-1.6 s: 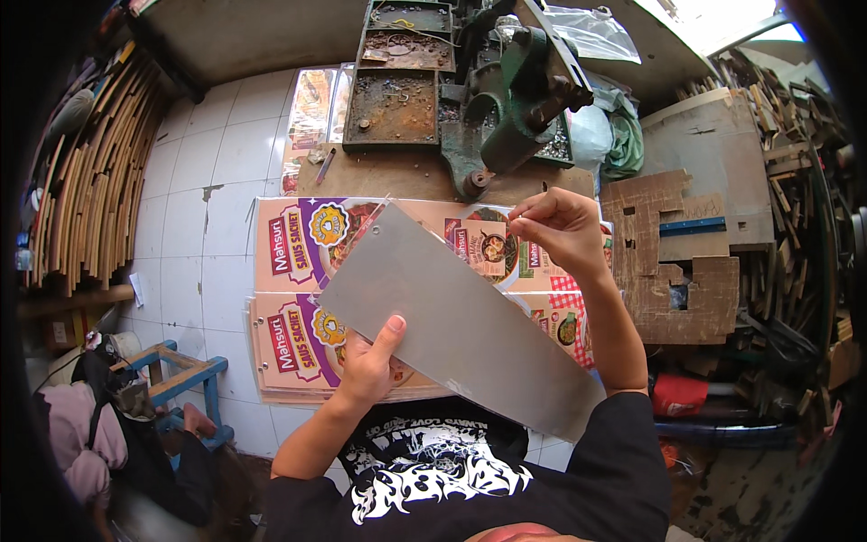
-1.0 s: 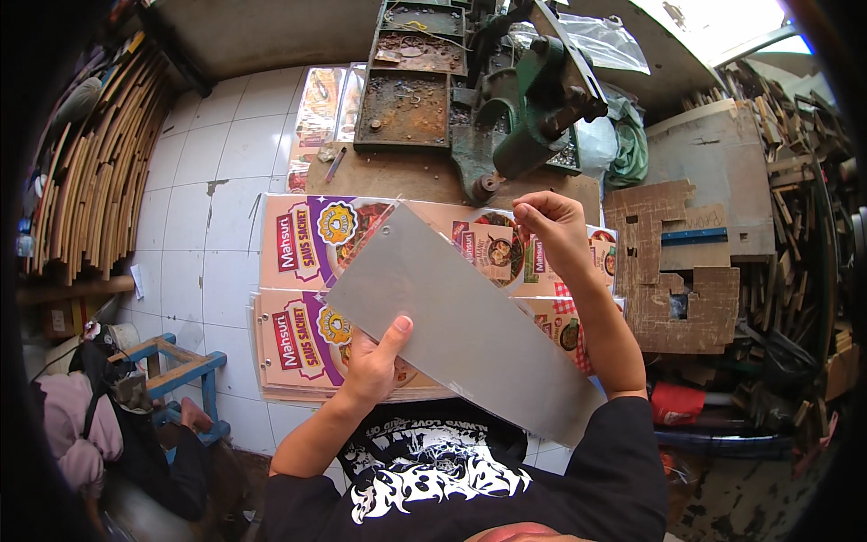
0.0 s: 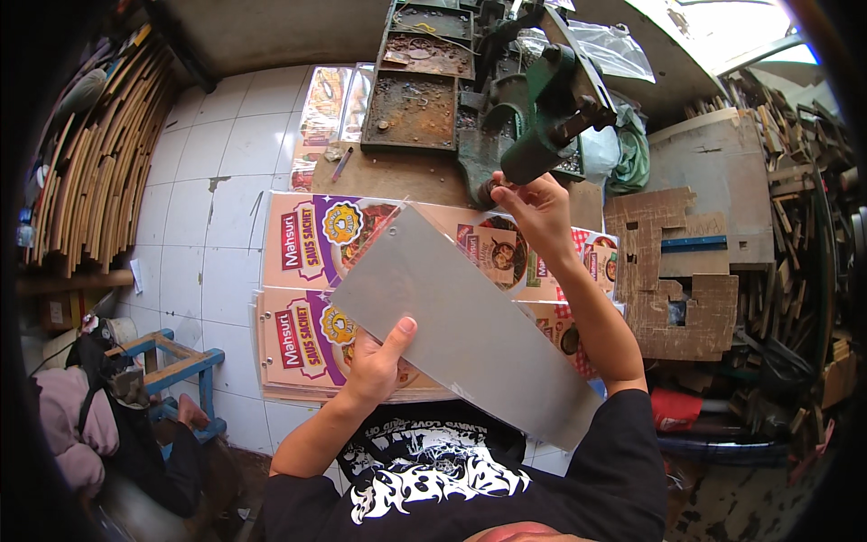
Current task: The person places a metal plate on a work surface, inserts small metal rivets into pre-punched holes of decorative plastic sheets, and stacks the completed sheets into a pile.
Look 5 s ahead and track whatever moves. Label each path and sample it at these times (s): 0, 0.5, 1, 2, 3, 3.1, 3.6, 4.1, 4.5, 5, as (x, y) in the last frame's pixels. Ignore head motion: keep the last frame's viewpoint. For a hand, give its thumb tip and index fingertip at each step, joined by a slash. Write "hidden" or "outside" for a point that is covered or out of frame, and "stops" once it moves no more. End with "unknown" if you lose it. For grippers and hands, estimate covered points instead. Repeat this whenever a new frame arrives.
long Mahsuri printed plastic sheet with grey back: (461, 322) (461, 323) (526, 307) (547, 275) stops
left hand: (407, 319)/(411, 296) (413, 319)/(419, 296) (441, 230)/(453, 229) (482, 194)/(485, 199) (475, 193)/(484, 199) (474, 192)/(482, 199) (470, 189)/(476, 199) stops
right hand: (498, 191)/(500, 187) (511, 339)/(507, 283) (553, 320)/(566, 276) (577, 280)/(585, 247) (580, 276)/(585, 242) stops

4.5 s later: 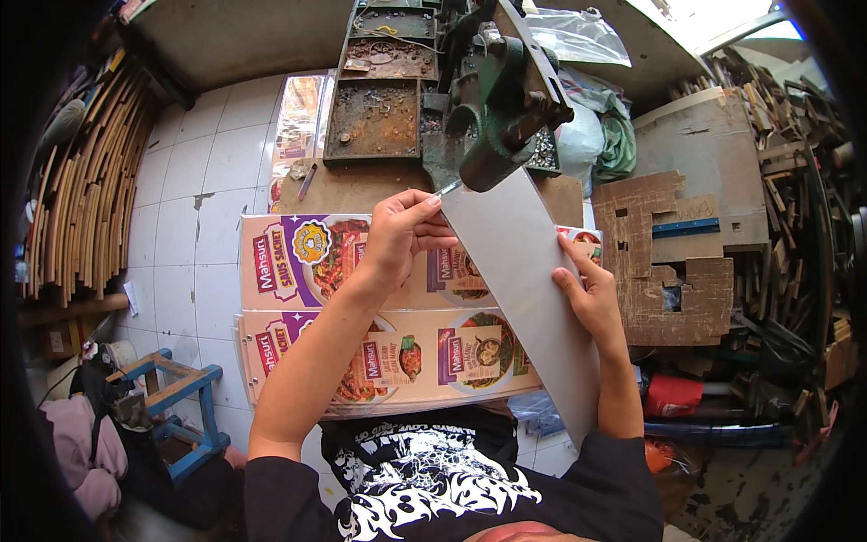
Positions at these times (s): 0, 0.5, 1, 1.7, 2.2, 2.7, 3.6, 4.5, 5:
long Mahsuri printed plastic sheet with grey back: (526, 279) (525, 279) (526, 282) (524, 277) (524, 280) (531, 313) (424, 391) (417, 367) (421, 359)
right hand: (557, 273)/(563, 238) (556, 272)/(562, 238) (556, 275)/(562, 239) (557, 279)/(564, 242) (557, 277)/(564, 242) (569, 307)/(581, 270) (435, 399)/(398, 387) (387, 101)/(390, 99) (449, 248)/(442, 227)

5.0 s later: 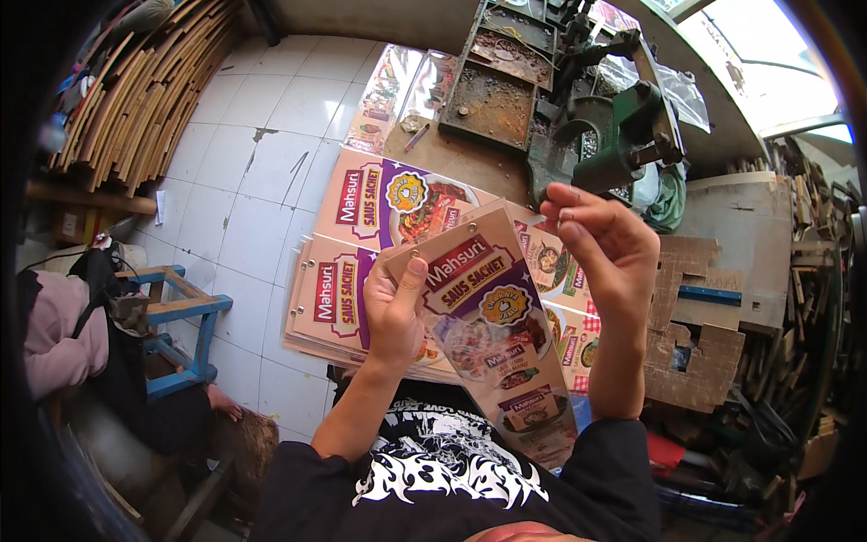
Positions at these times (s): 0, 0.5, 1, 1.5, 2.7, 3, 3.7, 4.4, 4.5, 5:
long Mahsuri printed plastic sheet with grey back: (490, 328) (510, 331) (507, 338) (505, 349) stops
thin bent metal pin: (547, 217) (538, 253) (539, 260) (541, 280) (531, 280) (539, 274) stops
left hand: (417, 260)/(424, 249) (457, 283)/(450, 257) (467, 310)/(484, 244) (467, 343)/(486, 253) (444, 365)/(483, 253) (445, 359)/(477, 246) (435, 357)/(473, 249) (438, 360)/(478, 250) (439, 360)/(479, 251) (452, 348)/(481, 253)
right hand: (561, 229)/(560, 210) (526, 272)/(539, 256) (523, 282)/(531, 262) (523, 306)/(527, 282) (524, 308)/(519, 286) (520, 298)/(523, 282) (525, 299)/(528, 283) (518, 301)/(521, 282) stops

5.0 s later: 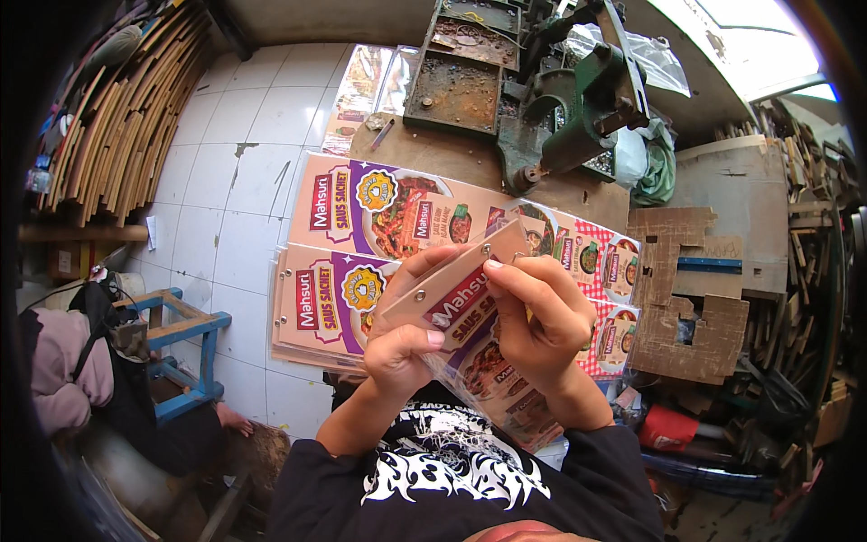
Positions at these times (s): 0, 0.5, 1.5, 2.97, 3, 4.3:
thin bent metal pin: (512, 256) (484, 280) (470, 295) (462, 292) (463, 289) (470, 286)
left hand: (426, 345)/(451, 244) (442, 297)/(443, 256) (419, 309)/(439, 256) (417, 300)/(436, 276) (419, 299)/(437, 277) (433, 307)/(443, 288)
right hand: (494, 286)/(494, 267) (475, 303)/(475, 287) (464, 327)/(452, 303) (461, 332)/(447, 302) (462, 330)/(449, 301) (467, 312)/(473, 296)

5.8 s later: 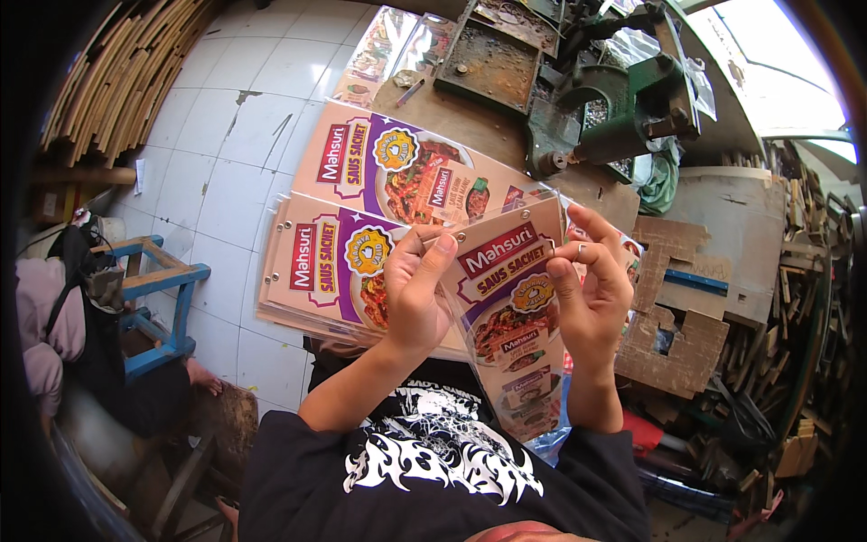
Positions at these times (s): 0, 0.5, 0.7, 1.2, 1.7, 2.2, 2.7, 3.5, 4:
long Mahsuri printed plastic sheet with grey back: (509, 318) (529, 310) (525, 308) (520, 310) (522, 315) (484, 330) (448, 383) (454, 379) (454, 379)
thin bent metal pin: (578, 249) (585, 249) (579, 249) (571, 249) (583, 255) (569, 397) (504, 274) (461, 302) (460, 299)
left hand: (443, 238)/(456, 233) (383, 240)/(387, 235) (273, 214)/(264, 209) (281, 188)/(271, 162) (479, 266)/(476, 230) (415, 236)/(435, 223) (415, 271)/(457, 247) (419, 282)/(455, 261) (426, 283)/(456, 263)
right hand: (545, 267)/(553, 258) (571, 261)/(568, 260) (566, 263)/(564, 260) (559, 264)/(554, 261) (562, 268)/(559, 263) (541, 414)/(548, 398) (480, 297)/(490, 284) (481, 307)/(477, 292) (486, 308)/(480, 291)

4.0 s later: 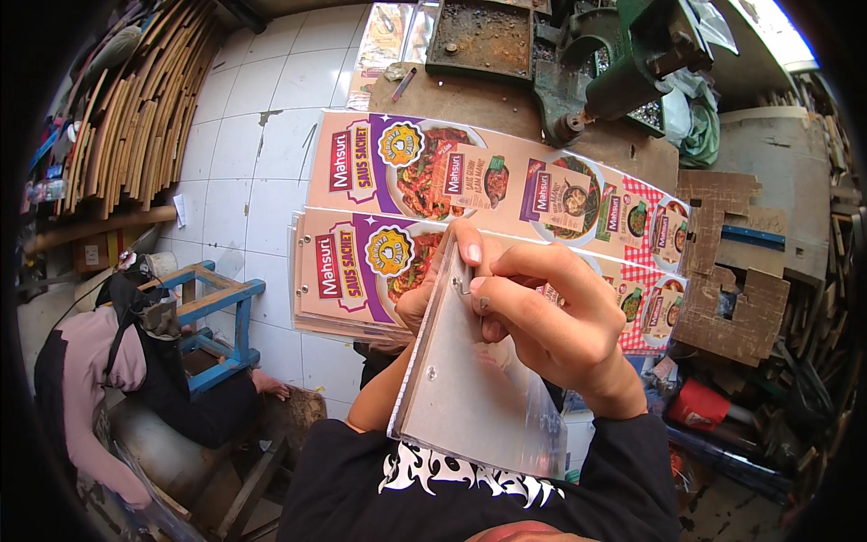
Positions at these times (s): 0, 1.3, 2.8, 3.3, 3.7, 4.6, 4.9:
long Mahsuri printed plastic sheet with grey back: (474, 379) (474, 381) (527, 323) (508, 314) (524, 285) (509, 308) (485, 313)
thin bent metal pin: (470, 297) (474, 298) (532, 122) hidden hidden hidden hidden
left hand: (436, 283)/(468, 256) (433, 284)/(466, 280) (427, 227)/(445, 218) (400, 231)/(419, 219) (308, 214)/(319, 210) (419, 217)/(438, 211) (355, 253)/(382, 243)
right hand: (503, 302)/(486, 287) (497, 303)/(488, 293) (528, 150)/(549, 131) (495, 162)/(500, 166) (577, 301)/(575, 278) (557, 293)/(548, 252) (616, 316)/(611, 278)

